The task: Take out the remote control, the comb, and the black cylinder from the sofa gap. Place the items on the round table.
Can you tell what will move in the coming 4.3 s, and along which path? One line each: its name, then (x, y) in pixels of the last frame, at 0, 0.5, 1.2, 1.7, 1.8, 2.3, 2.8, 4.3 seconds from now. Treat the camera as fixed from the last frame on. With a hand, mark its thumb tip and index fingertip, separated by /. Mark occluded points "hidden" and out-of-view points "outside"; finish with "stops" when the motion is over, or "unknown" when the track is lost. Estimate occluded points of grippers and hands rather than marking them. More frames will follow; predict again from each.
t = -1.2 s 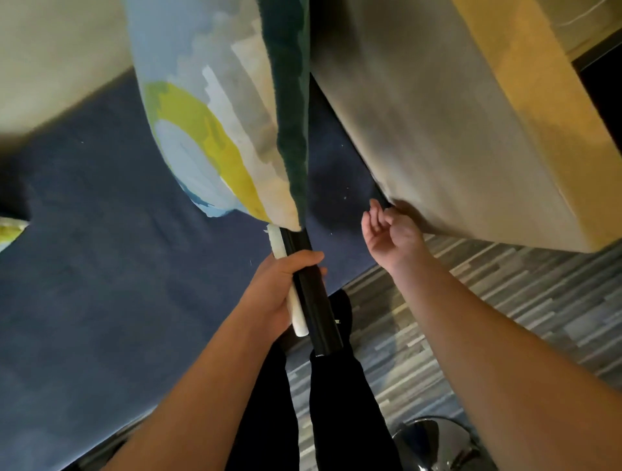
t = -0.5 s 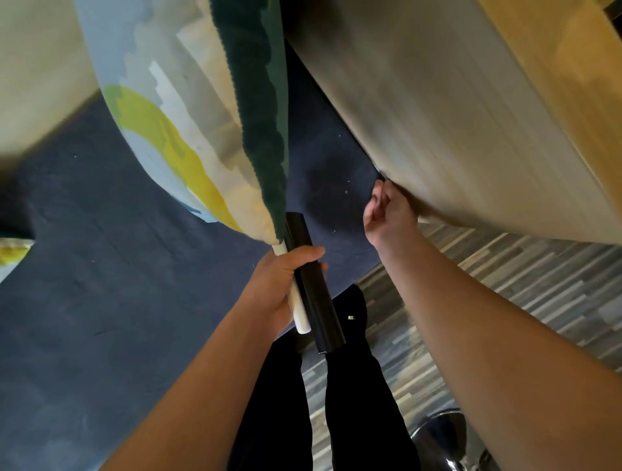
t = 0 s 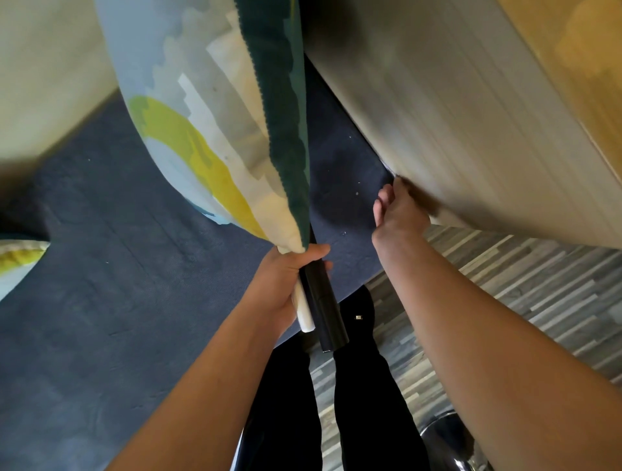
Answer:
white remote control: (299, 291) (290, 290) (289, 288) (297, 293) (296, 302) hidden hidden outside
black cylinder: (321, 291) (313, 297) (310, 293) (319, 291) (321, 301) hidden hidden outside
white comb: hidden (389, 155) (380, 150) (378, 154) (385, 165) hidden hidden outside
patterned cushion with dark green back: (214, 112) (220, 102) (217, 103) (208, 71) (201, 46) (145, 21) (145, 21) hidden
left hand: (330, 248)/(318, 242) (319, 251)/(312, 244) (317, 250)/(310, 243) (330, 252)/(320, 247) (337, 264)/(324, 256) unknown
right hand: (392, 179)/(391, 187) (387, 167)/(380, 155) (374, 161)/(377, 144) (365, 177)/(372, 163) (372, 203)/(373, 191) unknown

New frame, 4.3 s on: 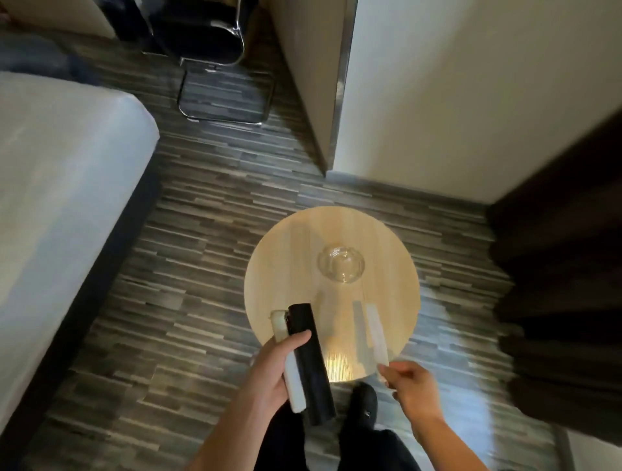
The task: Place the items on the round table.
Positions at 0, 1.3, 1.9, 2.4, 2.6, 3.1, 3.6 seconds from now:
white remote control: (289, 362) (301, 349) (304, 338) (289, 335) (290, 333) (296, 319) (297, 316)
black cylinder: (311, 364) (316, 351) (318, 336) (333, 323) stops
white comb: (377, 340) (363, 337) stops
left hand: (317, 338)/(311, 333) (320, 332)/(317, 331) (320, 319)/(318, 321) (291, 314)/(295, 319) (291, 317)/(295, 317) (297, 313)/(302, 313) (291, 316)/(284, 310)
right hand: (377, 368)/(384, 373) (363, 357)/(369, 360) (313, 343)/(317, 340) (328, 330)/(336, 330) (327, 329)/(340, 328) (284, 328)/(300, 324) (289, 328)/(307, 322)

